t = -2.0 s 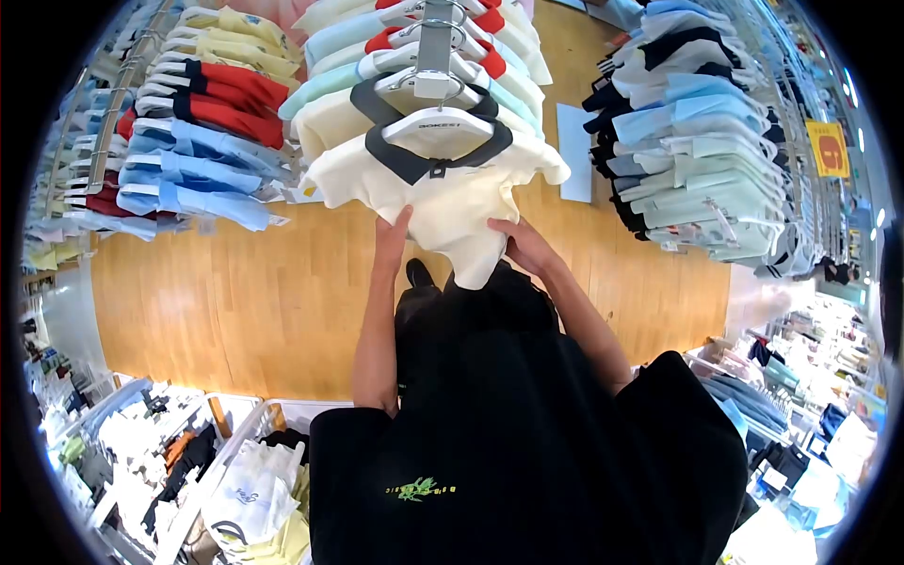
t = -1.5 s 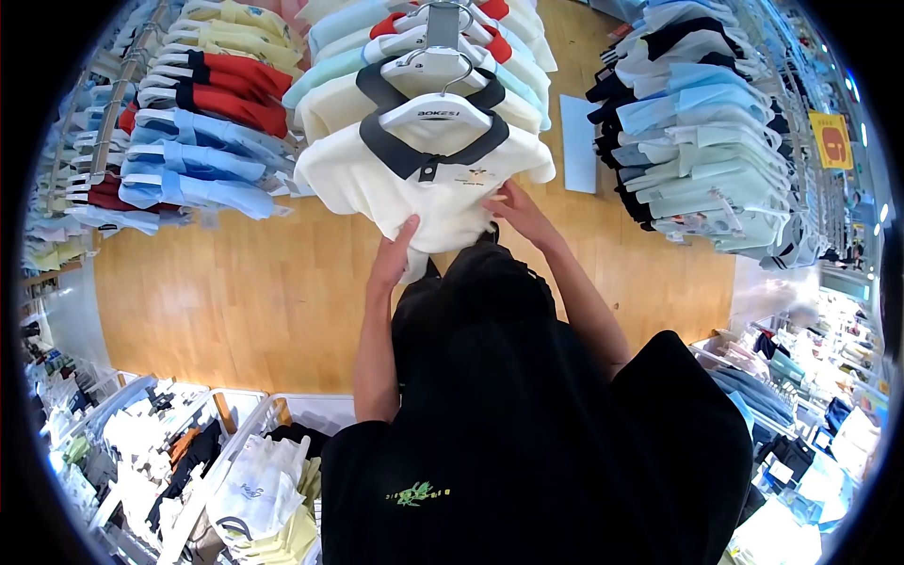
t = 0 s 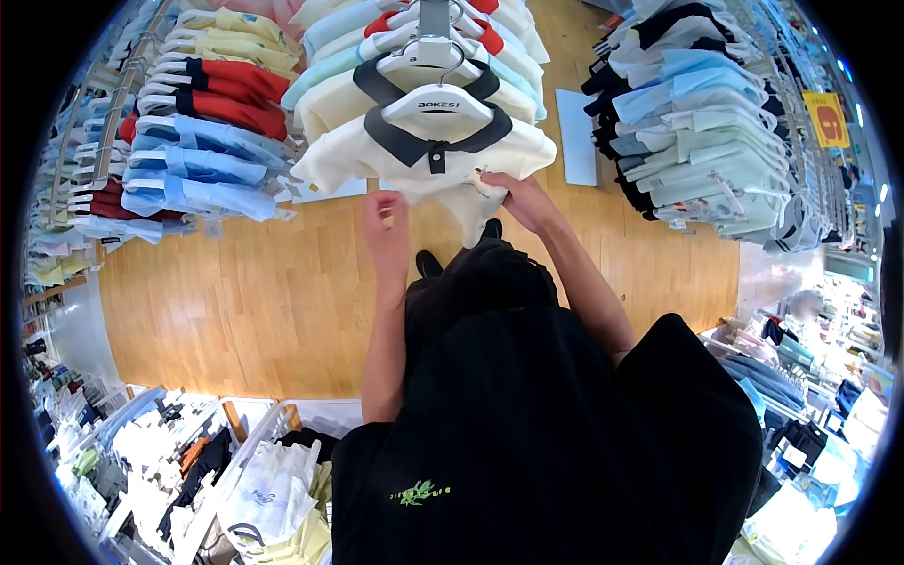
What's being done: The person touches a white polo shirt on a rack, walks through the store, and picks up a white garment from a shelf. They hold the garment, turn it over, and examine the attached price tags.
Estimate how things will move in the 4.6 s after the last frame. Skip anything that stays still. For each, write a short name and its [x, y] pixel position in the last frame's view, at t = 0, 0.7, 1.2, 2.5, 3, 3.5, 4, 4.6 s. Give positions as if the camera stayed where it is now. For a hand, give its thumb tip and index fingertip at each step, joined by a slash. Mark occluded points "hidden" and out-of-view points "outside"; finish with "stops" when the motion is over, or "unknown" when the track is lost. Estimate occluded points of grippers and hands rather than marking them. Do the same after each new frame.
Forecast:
cream polo shirt with dark collar: [431, 164] [433, 158] [429, 158] [437, 157] [429, 148] [435, 144] [379, 149] [379, 149]
left hand: [395, 201]/[389, 199] [473, 205]/[473, 185] [472, 193]/[462, 197] [479, 193]/[470, 205] [458, 184]/[455, 196] [519, 191]/[507, 195] [568, 231]/[561, 236] [655, 247]/[650, 252]
right hand: [484, 175]/[480, 158] [486, 170]/[480, 156] [480, 175]/[473, 163] [486, 204]/[484, 179] [497, 204]/[497, 181] [523, 209]/[518, 195] [598, 244]/[595, 248] [602, 329]/[598, 331]

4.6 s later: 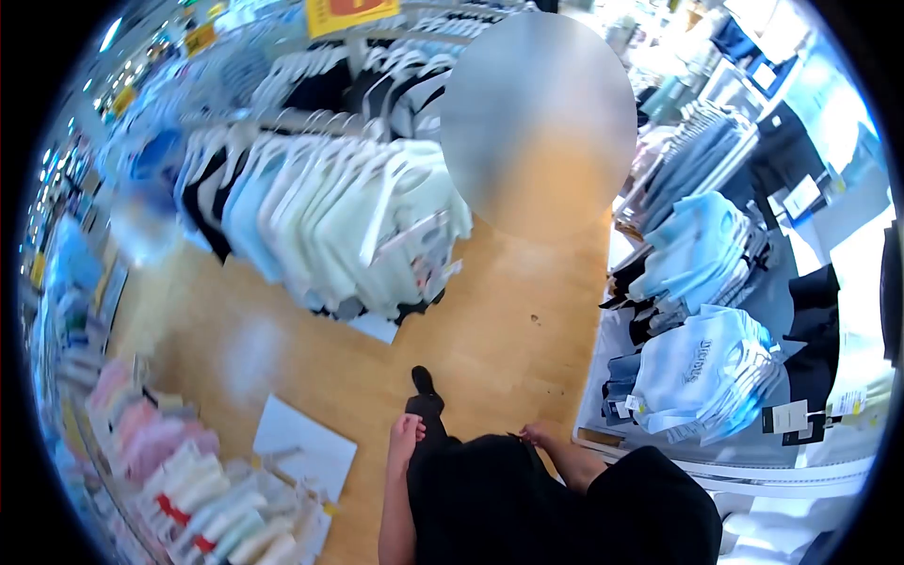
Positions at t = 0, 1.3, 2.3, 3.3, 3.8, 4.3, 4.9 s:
left hand: [415, 417]/[421, 421] [572, 186]/[572, 192] [617, 130]/[617, 135] [604, 107]/[605, 108] [596, 108]/[598, 109] [568, 111]/[571, 112] [576, 115]/[578, 116]
right hand: [520, 429]/[519, 434] [603, 299]/[599, 304] [645, 173]/[641, 174] [594, 108]/[592, 110] [597, 117]/[595, 118] [606, 132]/[604, 132] [624, 137]/[622, 138]

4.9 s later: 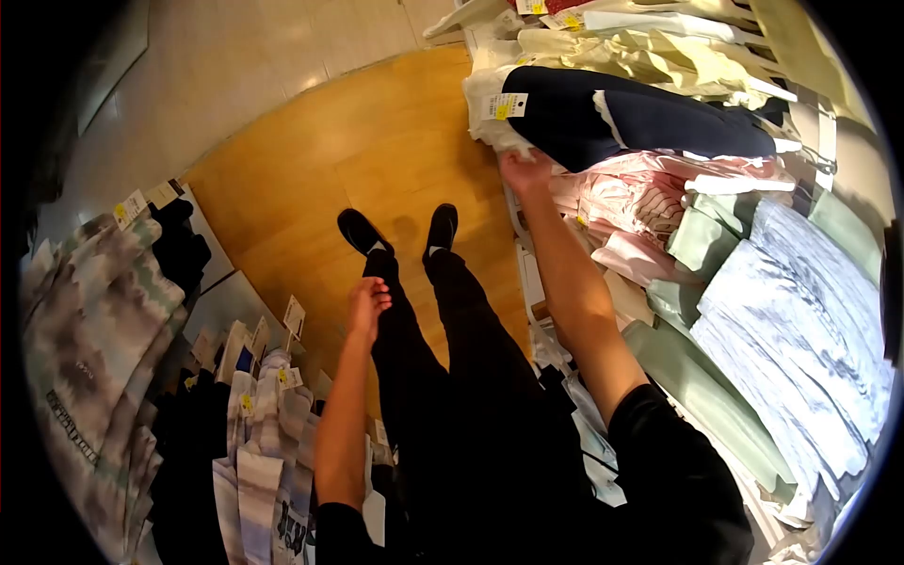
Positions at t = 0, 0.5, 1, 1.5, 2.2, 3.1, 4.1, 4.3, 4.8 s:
navy dress with white ruffled skirt: [586, 119] [587, 158] [592, 158] [590, 170] [573, 153] [570, 154] [598, 135] stops
left hand: [370, 278]/[379, 281] [449, 239]/[453, 237] [525, 230]/[529, 224] [550, 271]/[552, 272] [446, 225]/[445, 238] [440, 231]/[438, 234] [413, 249]/[404, 243] [361, 315]/[357, 313] [353, 468]/[360, 463]
right hand: [529, 152]/[522, 148] [550, 218]/[544, 212] [560, 240]/[547, 233] [564, 240]/[548, 233] [538, 233]/[515, 220] [488, 252]/[484, 250] [538, 249]/[536, 253] [532, 256]/[528, 254] [524, 286]/[522, 292]

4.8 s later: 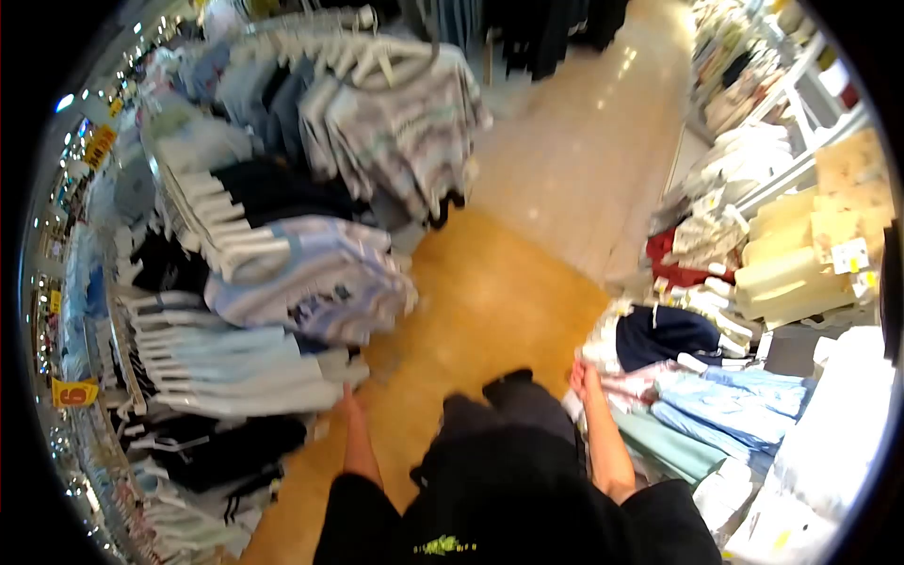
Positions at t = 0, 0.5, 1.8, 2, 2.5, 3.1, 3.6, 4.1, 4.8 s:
pale T-shirt with cartoon print: [268, 398] [258, 405] [247, 415] [252, 412] [231, 427] stops
grey number 69 jersey T-shirt: hidden [211, 499] [211, 499] [211, 499] [211, 499] [211, 499] [227, 440] [206, 480] [206, 480]
left hand: [338, 380]/[341, 387] [332, 396]/[342, 405] [367, 445]/[376, 446] [344, 478]/[350, 477] [363, 536]/[366, 533] [332, 547]/[332, 543] [323, 564]/[324, 562] [291, 564]/[292, 562] [260, 554]/[262, 552]
right hand: [580, 359]/[578, 360] [510, 385]/[504, 387] [346, 402]/[362, 400] [372, 383]/[378, 378] [372, 425]/[381, 423] [272, 494]/[279, 480] [287, 461]/[294, 460] [248, 524]/[251, 519] [231, 526]/[232, 522]

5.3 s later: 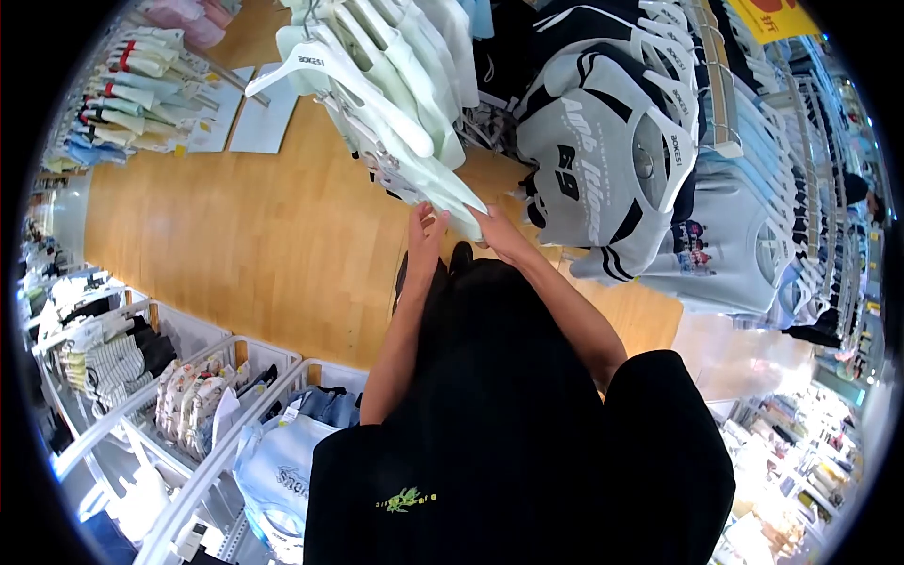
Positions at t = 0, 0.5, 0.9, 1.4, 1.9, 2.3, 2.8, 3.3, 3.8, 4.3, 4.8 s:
mint green printed T-shirt: [393, 155] [400, 165] [393, 159] [391, 153] [384, 154] stops
left hand: [441, 213]/[430, 204] [411, 199]/[418, 203] [413, 216]/[412, 214] [458, 263]/[457, 245] [449, 251]/[449, 247] [447, 249]/[445, 242] [439, 237]/[434, 239] [437, 234]/[434, 233] [434, 246]/[422, 238] [390, 220]/[380, 220] [409, 234]/[407, 222]
right hand: [467, 209]/[460, 221] [485, 210]/[470, 217] [486, 223]/[471, 233] [482, 223]/[468, 236] [468, 245]/[466, 248] [452, 256]/[462, 246] [466, 252]/[463, 255] [462, 257]/[465, 258] [481, 252]/[490, 262] [484, 241]/[487, 244] [479, 239]/[472, 236]

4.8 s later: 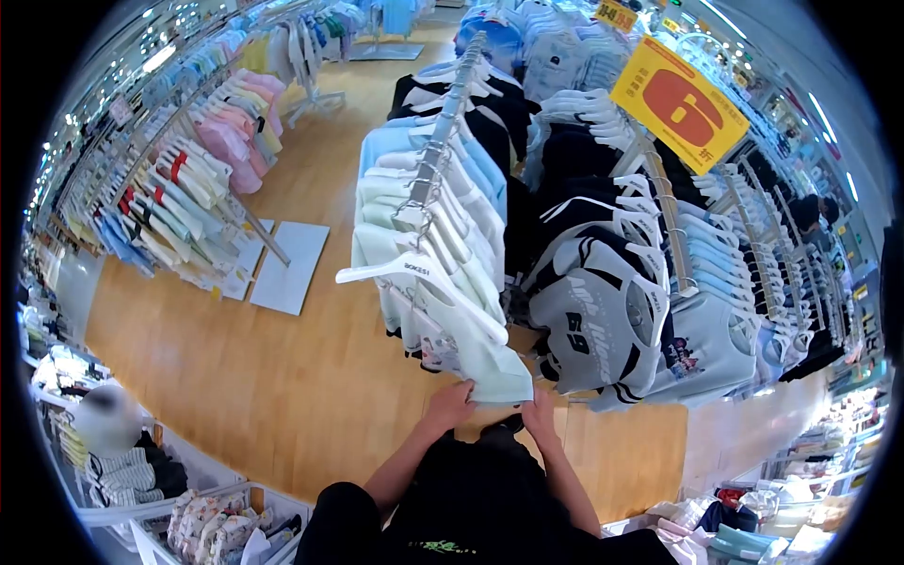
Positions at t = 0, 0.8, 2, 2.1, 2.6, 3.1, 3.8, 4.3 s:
left hand: [472, 400]/[469, 391] [448, 396]/[439, 379] [428, 390]/[421, 378] [421, 389]/[415, 379] [423, 387]/[421, 377] [481, 409]/[474, 390] [470, 395]/[465, 394] [430, 383]/[421, 389]
right hand: [526, 398]/[520, 396] [493, 387]/[489, 391] [512, 389]/[513, 381] [511, 388]/[512, 381] [501, 395]/[502, 390] [501, 403]/[499, 395] [502, 402]/[505, 400] [526, 397]/[527, 395]

